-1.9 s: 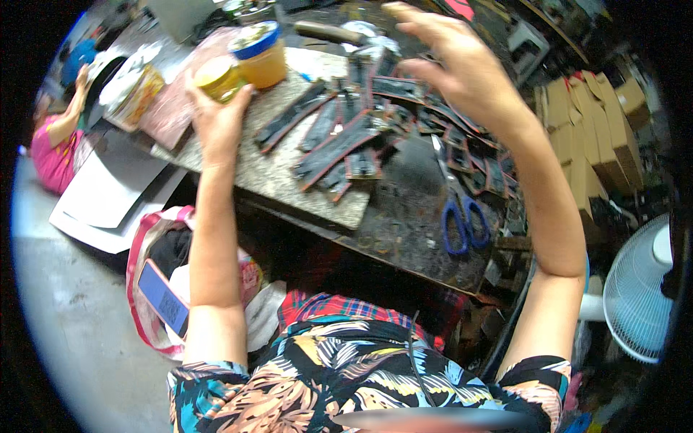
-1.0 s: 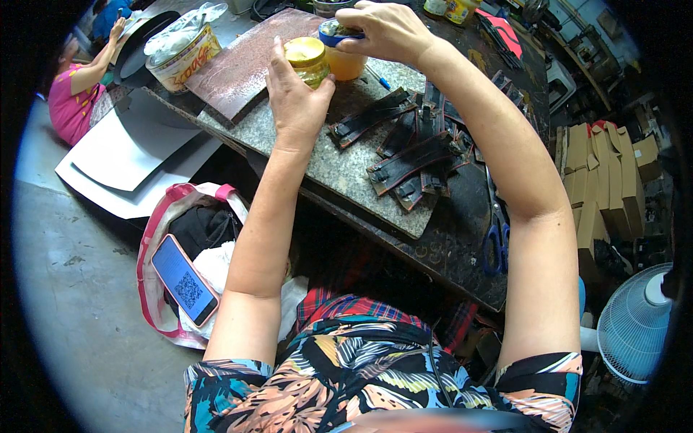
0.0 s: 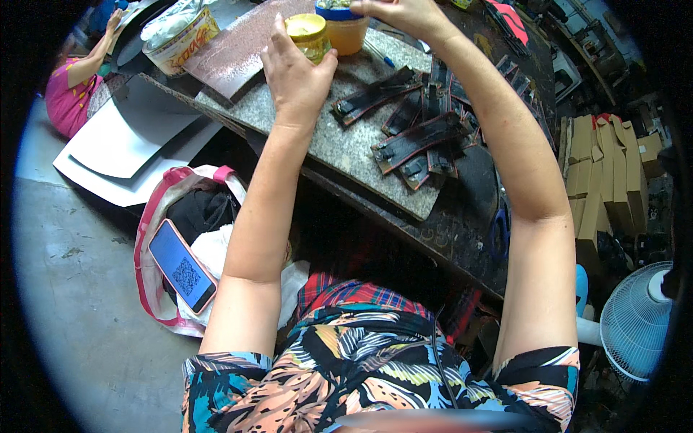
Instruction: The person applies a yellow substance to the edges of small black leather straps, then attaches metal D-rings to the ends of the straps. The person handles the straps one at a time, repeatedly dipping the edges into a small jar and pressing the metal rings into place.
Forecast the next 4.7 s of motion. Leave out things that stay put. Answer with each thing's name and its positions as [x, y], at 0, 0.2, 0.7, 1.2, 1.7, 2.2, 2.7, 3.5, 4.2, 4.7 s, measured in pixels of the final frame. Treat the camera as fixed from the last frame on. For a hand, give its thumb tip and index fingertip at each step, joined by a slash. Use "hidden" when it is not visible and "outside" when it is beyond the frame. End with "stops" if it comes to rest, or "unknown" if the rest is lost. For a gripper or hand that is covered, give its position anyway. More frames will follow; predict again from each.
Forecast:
left hand: [334, 52]/[279, 17] [333, 51]/[278, 17] [333, 48]/[278, 13] [330, 44]/[259, 11] [333, 43]/[277, 3] [407, 115]/[387, 61] [433, 152]/[430, 108] [436, 210]/[448, 202] [435, 201]/[452, 198] [422, 178]/[429, 162]
right hand: [354, 8]/outside [343, 10]/outside [351, 10]/outside [539, 166]/[587, 109] [479, 251]/[516, 222] [486, 252]/[514, 227] [486, 254]/[506, 231] [489, 236]/[507, 211] [482, 232]/[506, 203] [494, 238]/[517, 212]

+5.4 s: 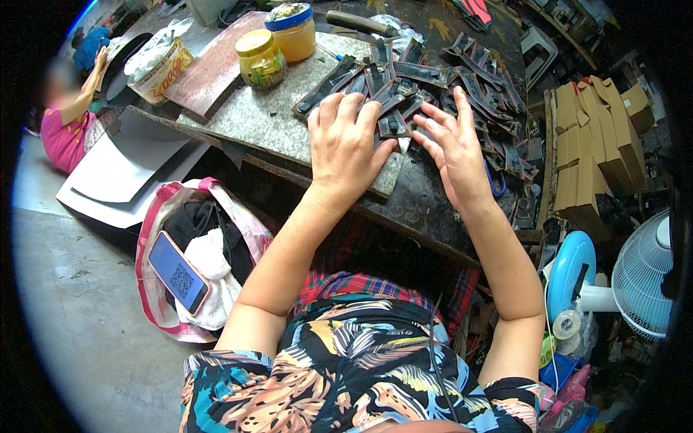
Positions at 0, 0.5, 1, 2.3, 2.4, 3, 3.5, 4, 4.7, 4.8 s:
black leather strap with metal rings: hidden hidden hidden hidden hidden [526, 98] [505, 92] [535, 102] [513, 113] [511, 111]
bunch of black leather straps: [368, 97] [365, 93] [355, 78] [349, 89] stops
left hand: [387, 143]/[378, 105] [392, 138]/[375, 98] [379, 129]/[369, 86] [467, 189]/[473, 178] [469, 192]/[472, 183] [419, 174]/[425, 150] [414, 176]/[416, 154] [418, 175]/[417, 152] [506, 122]/[502, 101] [509, 112]/[502, 95]
right hand: [431, 119]/[455, 92] [427, 119]/[455, 95] [406, 151]/[427, 92] [512, 211]/[496, 203] [513, 212]/[495, 209] [554, 136]/[561, 112] [512, 93]/[525, 73] [539, 104]/[556, 87] [517, 106]/[541, 97] [513, 100]/[539, 94]

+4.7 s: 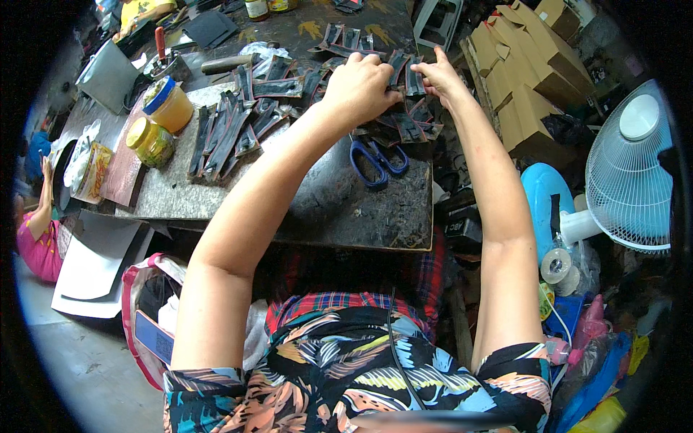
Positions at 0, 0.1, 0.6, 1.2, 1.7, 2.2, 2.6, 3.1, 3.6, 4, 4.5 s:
black leather strap with metal rings: [414, 77] [412, 76] [401, 66] [403, 43] [415, 23] [365, 157] [390, 172] [376, 205] [388, 201] [365, 188] [351, 194]
black leather strap: [396, 65] [396, 65] [396, 65] [396, 65] [360, 36] [321, 123] [271, 147] [260, 177] stops
left hand: [394, 92]/[384, 72] [398, 79]/[387, 66] [389, 60]/[385, 50] [404, 139]/[408, 105] [370, 34]/[343, 4] [312, 138]/[308, 125] [264, 151]/[249, 119] [338, 205]/[338, 182] [362, 210]/[369, 193] [359, 202]/[359, 197] [343, 194]/[354, 181]
right hand: [412, 69]/[438, 48] [407, 65]/[436, 46] [386, 67]/[414, 34] [409, 53]/[419, 13] [418, 32]/outside [367, 163]/[384, 91] [390, 184]/[390, 114] [383, 187]/[381, 127] [424, 173]/[397, 141] [385, 230]/[398, 142] [386, 235]/[400, 140]

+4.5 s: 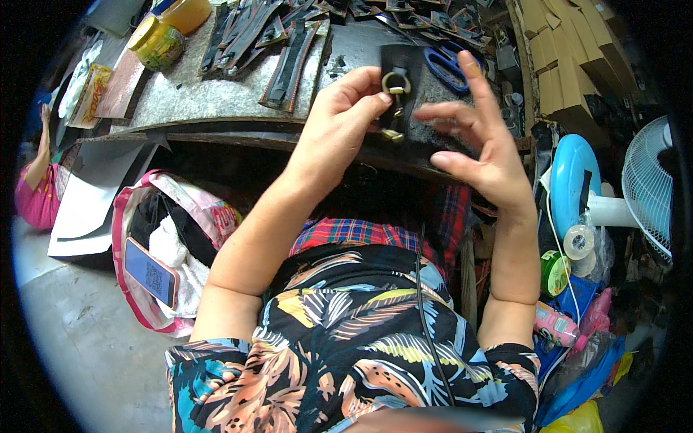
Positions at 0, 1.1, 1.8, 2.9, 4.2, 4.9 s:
black leather strap with metal rings: [397, 103] [408, 141] [372, 143] [422, 138] [435, 140] [430, 147]
left hand: [392, 97]/[404, 86] [357, 134]/[367, 108] [358, 158]/[341, 132] [420, 145]/[427, 121] [433, 144]/[429, 133] [441, 154]/[441, 139]
right hand: [439, 152]/[465, 53] [454, 127]/[465, 79] [389, 144]/[372, 97] [446, 144]/[463, 89] [470, 154]/[489, 96] [471, 152]/[490, 95]

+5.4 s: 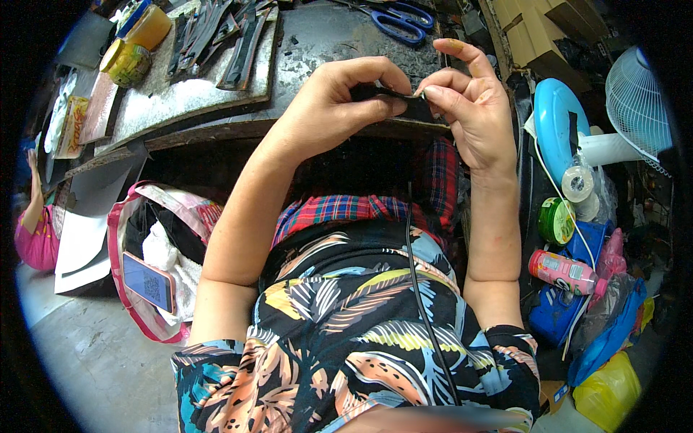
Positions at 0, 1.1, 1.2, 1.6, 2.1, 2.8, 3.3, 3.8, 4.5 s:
black leather strap with metal rings: [388, 96] [384, 95] [385, 94] [380, 90] [379, 94] [402, 70] [388, 59] [380, 100] [398, 96]
left hand: [402, 109]/[402, 96] [382, 102]/[399, 63] [381, 104]/[400, 63] [395, 103]/[401, 68] [379, 114]/[384, 67] [355, 100]/[361, 71] [372, 93]/[383, 73] [325, 96]/[329, 78] [393, 100]/[388, 85]
right hand: [427, 89]/[433, 42] [422, 89]/[434, 38] [420, 85]/[435, 37] [416, 84]/[430, 42] [420, 85]/[435, 46] [446, 76]/[442, 42] [404, 83]/[408, 46] [424, 93]/[435, 54] [417, 101]/[424, 58]

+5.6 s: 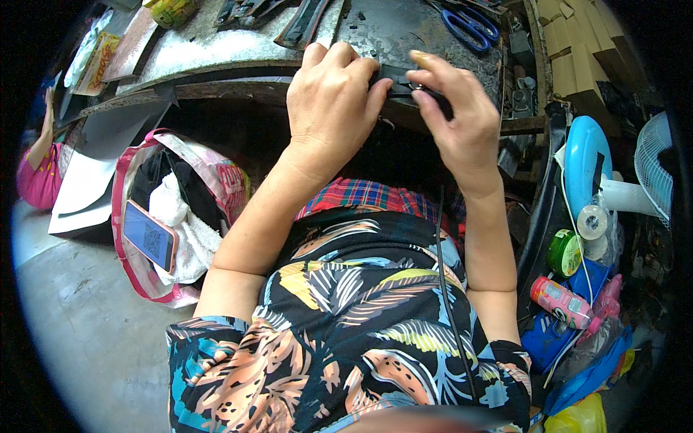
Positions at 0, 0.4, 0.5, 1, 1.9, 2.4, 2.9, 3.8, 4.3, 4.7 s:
black leather strap with metal rings: [401, 83] [401, 82] [404, 82] [414, 74] [422, 74] [415, 82] [432, 86] [432, 81] [415, 81] [419, 79]
left hand: [379, 81]/[373, 68] [387, 80]/[387, 65] [387, 80]/[387, 67] [402, 78]/[399, 68] [413, 82]/[410, 73] [400, 74]/[396, 67] [382, 76]/[376, 69] [387, 62]/[384, 54] [394, 80]/[390, 70] [384, 66]/[382, 58]
right hand: [422, 93]/[419, 57] [416, 89]/[422, 42] [414, 87]/[424, 39] [416, 80]/[433, 24] [427, 77]/[443, 33] [421, 76]/[437, 36] [443, 101]/[464, 50] [409, 85]/[431, 29] [421, 72]/[432, 35] [425, 75]/[437, 36]

